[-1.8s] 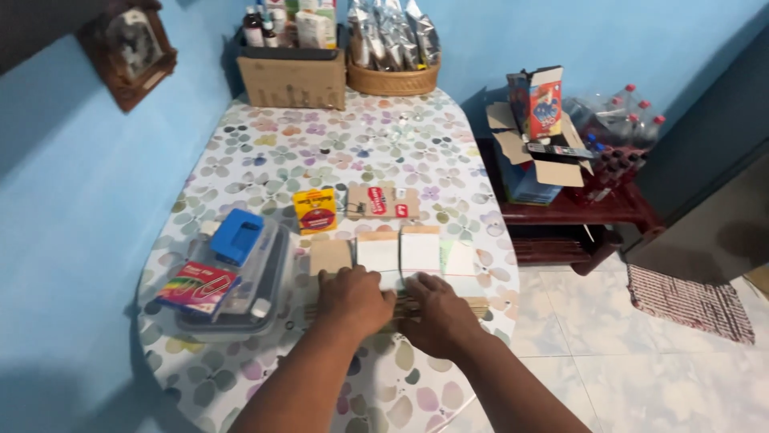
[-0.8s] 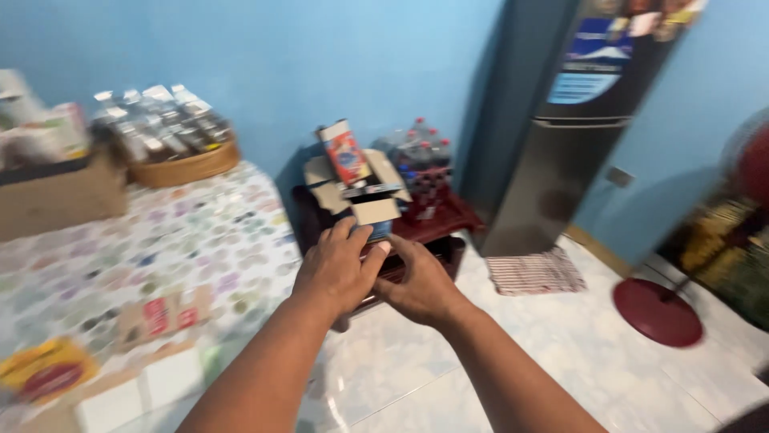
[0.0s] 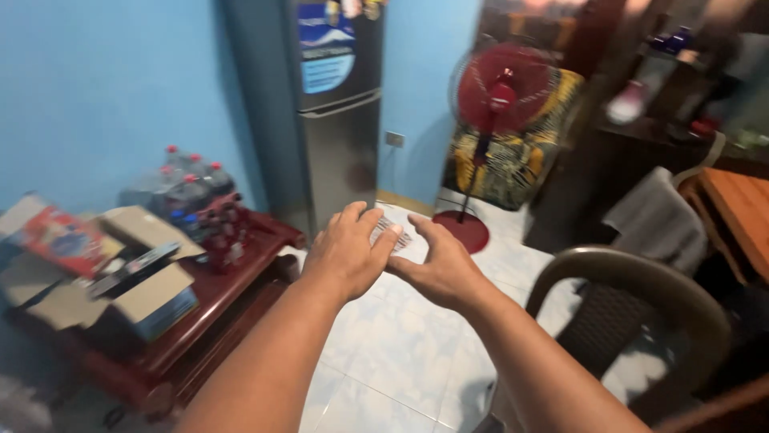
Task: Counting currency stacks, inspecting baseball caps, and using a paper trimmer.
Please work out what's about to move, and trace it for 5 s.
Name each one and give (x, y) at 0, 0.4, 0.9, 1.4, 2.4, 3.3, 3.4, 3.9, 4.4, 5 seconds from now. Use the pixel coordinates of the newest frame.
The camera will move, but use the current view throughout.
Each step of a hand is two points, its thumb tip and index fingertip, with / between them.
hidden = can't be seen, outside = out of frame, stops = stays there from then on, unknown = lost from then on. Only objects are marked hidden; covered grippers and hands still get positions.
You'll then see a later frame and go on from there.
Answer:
brown plastic chair: (595, 355) (595, 355) (595, 355) (595, 355) (577, 335) (449, 299) (420, 299) (338, 325) (305, 347) (275, 364)
left hand: (393, 231)/(375, 211) (494, 222)/(477, 206) (590, 229)/(569, 215) (644, 232)/(628, 225) (584, 243)/(570, 239) (412, 229)/(404, 221) (382, 228)/(373, 219) (284, 246)/(267, 238) (273, 273)/(244, 264) (352, 318)/(302, 295)
right hand: (386, 262)/(414, 217) (494, 247)/(524, 218) (591, 248)/(615, 235) (653, 254)/(682, 247) (637, 257)/(665, 256) (460, 216)/(476, 210) (430, 215)/(448, 206) (331, 232)/(354, 220) (300, 255)/(326, 256) (304, 263)/(312, 278)

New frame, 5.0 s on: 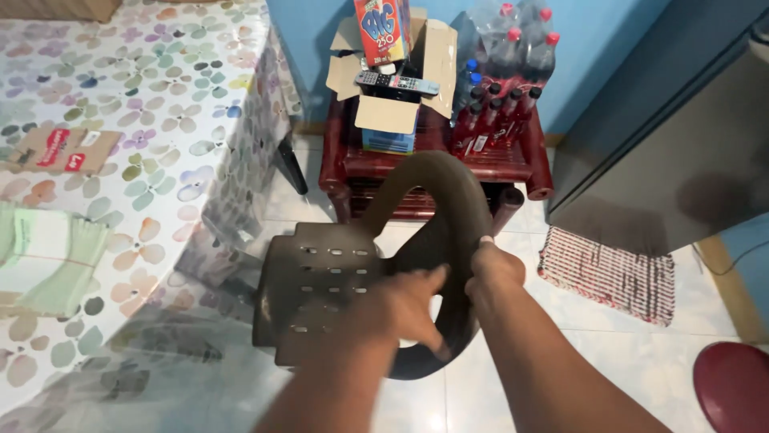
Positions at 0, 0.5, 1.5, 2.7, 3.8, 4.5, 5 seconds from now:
brown plastic chair: (384, 271) (388, 265) (378, 216) hidden hidden hidden hidden
left hand: (442, 353)/(438, 263) (459, 357)/(452, 263) (468, 266)/(482, 180) outside unknown
right hand: (485, 231)/(477, 251) (481, 234)/(478, 246) (510, 209)/(521, 210) outside unknown

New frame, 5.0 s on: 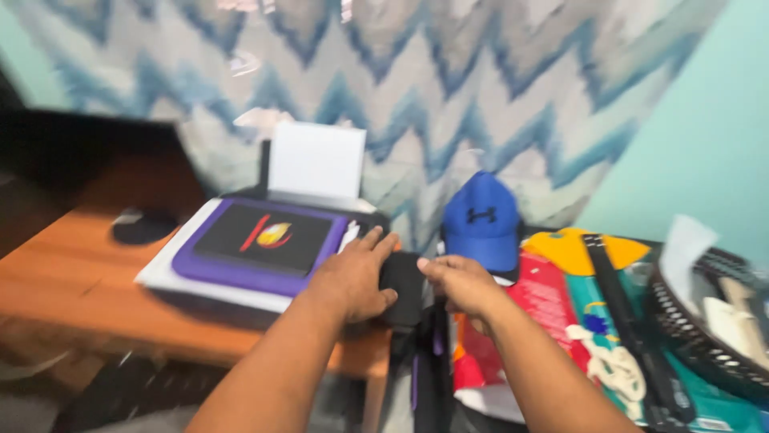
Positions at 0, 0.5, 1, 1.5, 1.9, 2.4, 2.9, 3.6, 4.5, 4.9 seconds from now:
blue Under Armour cap: (482, 221) (482, 221) (482, 221) (482, 221) (482, 221) (482, 221) (482, 221) (476, 209) (495, 209) (505, 209)
black NY cap: (505, 274) (505, 274) (505, 274) (505, 274) (505, 274) (505, 274) (505, 274) (511, 222) (530, 213) (540, 208)
white NY cap: (490, 291) (490, 291) (490, 291) (490, 291) (490, 291) (490, 291) (490, 291) (491, 255) (501, 267) (553, 195)
tan Adidas cap: hidden hidden hidden hidden hidden hidden hidden hidden (519, 223) (568, 199)
left hand: (390, 300)/(391, 233) (456, 278)/(468, 228) (504, 279)/(509, 235) (493, 273)/(507, 239) (495, 272)/(507, 238) (495, 274)/(505, 240) (492, 278)/(505, 243) (480, 235)/(491, 216) (486, 224)/(476, 226) (503, 232)/(510, 204)
right hand: (421, 262)/(425, 269) (494, 253)/(493, 263) (527, 261)/(524, 272) (529, 263)/(521, 272) (520, 244)/(521, 264) (514, 247)/(524, 270) (524, 247)/(505, 264) (524, 252)/(515, 270) (554, 268)/(531, 281) (544, 212)/(525, 215)

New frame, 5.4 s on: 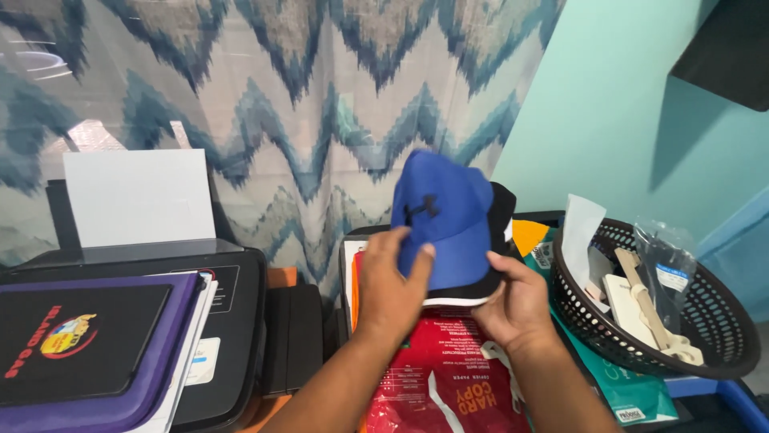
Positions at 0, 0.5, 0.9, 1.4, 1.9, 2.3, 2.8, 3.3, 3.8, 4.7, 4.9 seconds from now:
blue Under Armour cap: (442, 219) (460, 260) (471, 244) (524, 224) (417, 206) (398, 207) (371, 221) (398, 242) (411, 293) hidden hidden
black NY cap: (497, 223) (457, 341) (447, 332) (459, 320) (472, 287) (466, 261) (507, 176) (461, 151) (415, 224) (371, 249) (367, 248)
white NY cap: (459, 301) (454, 349) (441, 346) (444, 346) (459, 308) (459, 308) (459, 308) (459, 308) (459, 308) (459, 308) (475, 291)
left hand: (437, 253)/(419, 231) (459, 303)/(414, 281) (462, 286)/(429, 260) (432, 275)/(443, 250) (386, 225)/(387, 209) (356, 222)/(365, 206) (330, 238)/(346, 220) (361, 248)/(372, 232) (340, 253)/(375, 229) (348, 283)/(349, 273) (345, 283)/(345, 271)
right hand: (487, 253)/(461, 242) (499, 305)/(482, 311) (501, 277)/(488, 282) (588, 232)/(538, 205) (501, 275)/(494, 296) (489, 276)/(485, 286) (553, 212)/(535, 199) (510, 189)/(489, 182) (462, 247)/(449, 262) (433, 335)/(456, 291) (449, 328)/(471, 278)

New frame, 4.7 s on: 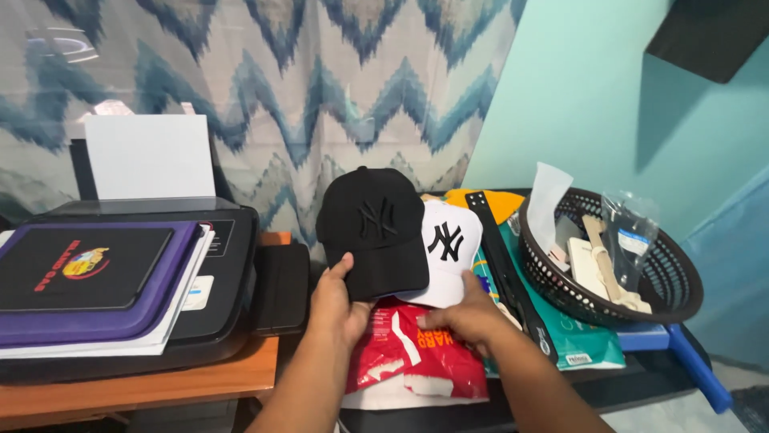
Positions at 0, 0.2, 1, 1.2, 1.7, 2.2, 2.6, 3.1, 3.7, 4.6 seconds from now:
blue Under Armour cap: hidden hidden (388, 306) (401, 295) (385, 277) (393, 280) (400, 283) (408, 286) (400, 267) hidden
black NY cap: (373, 231) (368, 229) (378, 239) (378, 256) (381, 270) (376, 288) (384, 291) (399, 279) (391, 258) hidden
white NY cap: (447, 250) (446, 252) (435, 157) (376, 196) (365, 208) (354, 221) (366, 221) (378, 228) (337, 193) (504, 220)
tan Adidas cap: hidden hidden (419, 243) (419, 243) (419, 243) (471, 210) (480, 190) (379, 171) (370, 181) (425, 231)
left hand: (346, 256)/(348, 248) (343, 255)/(345, 246) (350, 256)/(355, 248) (336, 237)/(358, 237) (342, 230)/(353, 226) (329, 244)/(343, 236) (343, 239)/(351, 233) (376, 231)/(374, 225) (362, 207)/(369, 204) (366, 200)/(378, 194)
right hand: (422, 314)/(450, 279) (439, 311)/(465, 267) (487, 211)/(491, 191) (436, 247)/(436, 221) (445, 308)/(443, 256) (514, 230)/(508, 232) (539, 202)/(538, 195) (455, 211)/(445, 177) (425, 259)/(412, 213) (485, 229)/(461, 224)

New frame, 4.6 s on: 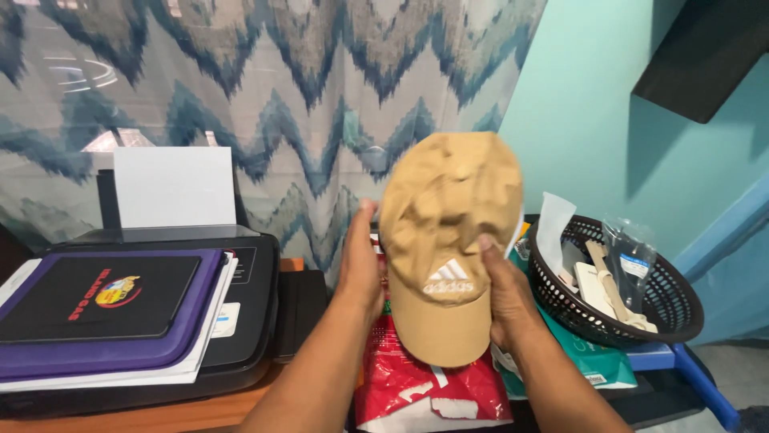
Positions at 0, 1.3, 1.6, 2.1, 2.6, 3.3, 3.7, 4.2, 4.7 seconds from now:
black NY cap: hidden hidden (399, 264) hidden hidden (600, 264) outside outside hidden
white NY cap: (518, 231) (411, 254) (410, 253) (439, 232) (465, 204) (612, 259) outside outside hidden
tan Adidas cap: (449, 241) (484, 236) (494, 239) (524, 223) (574, 219) outside outside hidden hidden
left hand: (369, 209)/(379, 204) (418, 191)/(428, 205) (425, 198)/(428, 209) (435, 195)/(441, 206) (504, 210)/(489, 206) (659, 275)/(631, 277) outside unknown
right hand: (486, 239)/(461, 234) (522, 238)/(479, 238) (522, 240)/(477, 240) (555, 226)/(503, 219) (604, 223)/(536, 212) outside/(722, 290) outside unknown

